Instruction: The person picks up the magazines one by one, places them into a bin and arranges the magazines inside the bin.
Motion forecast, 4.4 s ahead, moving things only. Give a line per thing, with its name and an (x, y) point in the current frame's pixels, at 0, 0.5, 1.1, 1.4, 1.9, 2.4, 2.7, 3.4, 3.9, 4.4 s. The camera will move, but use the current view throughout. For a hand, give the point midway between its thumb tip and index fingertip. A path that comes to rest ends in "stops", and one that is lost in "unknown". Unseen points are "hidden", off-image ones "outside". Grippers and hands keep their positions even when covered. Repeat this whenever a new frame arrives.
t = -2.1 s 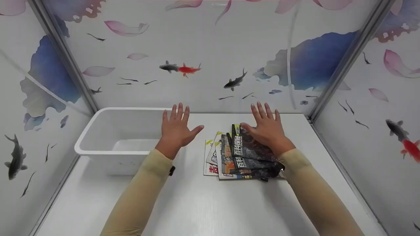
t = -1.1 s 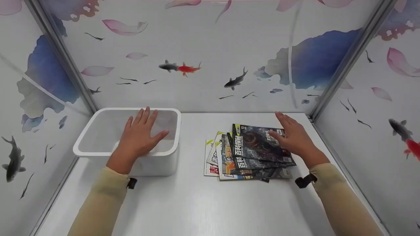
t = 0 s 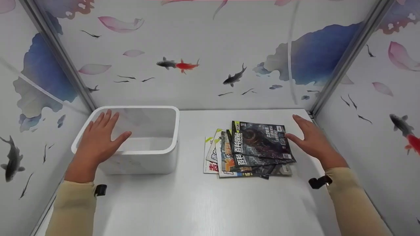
left hand: (128, 124) (118, 128) (109, 133) (106, 135) (104, 136) (102, 136) unknown

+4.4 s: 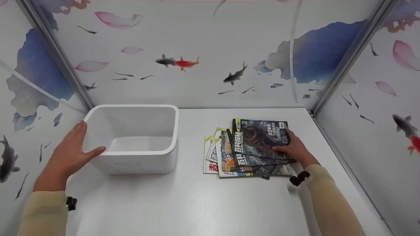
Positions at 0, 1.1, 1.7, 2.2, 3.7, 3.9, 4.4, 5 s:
dark-covered magazine with orange swirl: (262, 137) (264, 137) (264, 137) (265, 134) (247, 115) (243, 113) (236, 109) (222, 107)
right hand: (281, 138) (287, 136) (286, 136) (288, 134) (273, 119) (271, 117) (265, 114) (252, 112)

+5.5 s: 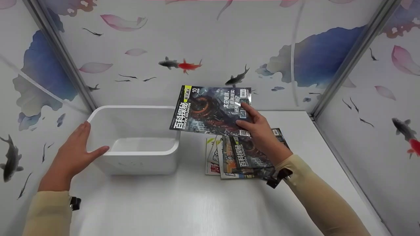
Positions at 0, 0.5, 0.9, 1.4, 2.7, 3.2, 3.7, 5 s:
dark-covered magazine with orange swirl: (212, 109) (198, 111) (186, 112) (172, 113) (151, 117) (144, 119) (137, 121) (130, 127)
right hand: (242, 113) (229, 113) (218, 113) (204, 113) (179, 115) (171, 117) (166, 118) (156, 125)

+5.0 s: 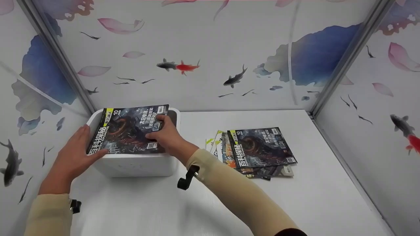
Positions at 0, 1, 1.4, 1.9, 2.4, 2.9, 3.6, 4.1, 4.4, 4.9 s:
dark-covered magazine with orange swirl: (129, 129) (140, 136) (144, 142) stops
right hand: (155, 127) (153, 124) (153, 120) (179, 123) (233, 129) (265, 137) (286, 142) stops

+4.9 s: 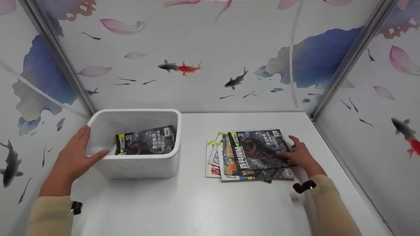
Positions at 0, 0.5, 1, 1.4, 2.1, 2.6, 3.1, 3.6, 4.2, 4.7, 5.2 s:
dark-covered magazine with orange swirl: (261, 149) (262, 149) (262, 149) (262, 149) (262, 149) (264, 148) (265, 146) (266, 144) (266, 140) (265, 136) (259, 132)
right hand: (286, 144) (282, 145) (280, 145) (280, 145) (281, 144) (283, 143) (285, 140) (287, 139) (290, 137) (290, 135) (285, 131)

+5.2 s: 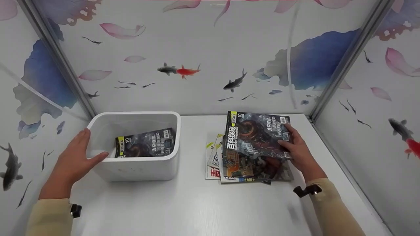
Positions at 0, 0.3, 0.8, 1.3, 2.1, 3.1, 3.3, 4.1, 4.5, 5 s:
dark-covered magazine with orange swirl: (258, 134) (253, 132) (245, 126) (237, 121) (219, 117) (194, 119) (189, 119) (170, 118) (159, 120) (151, 121)
right hand: (284, 132) (280, 129) (273, 124) (265, 119) (250, 114) (225, 113) (219, 113) (201, 113) (191, 114) (184, 115)

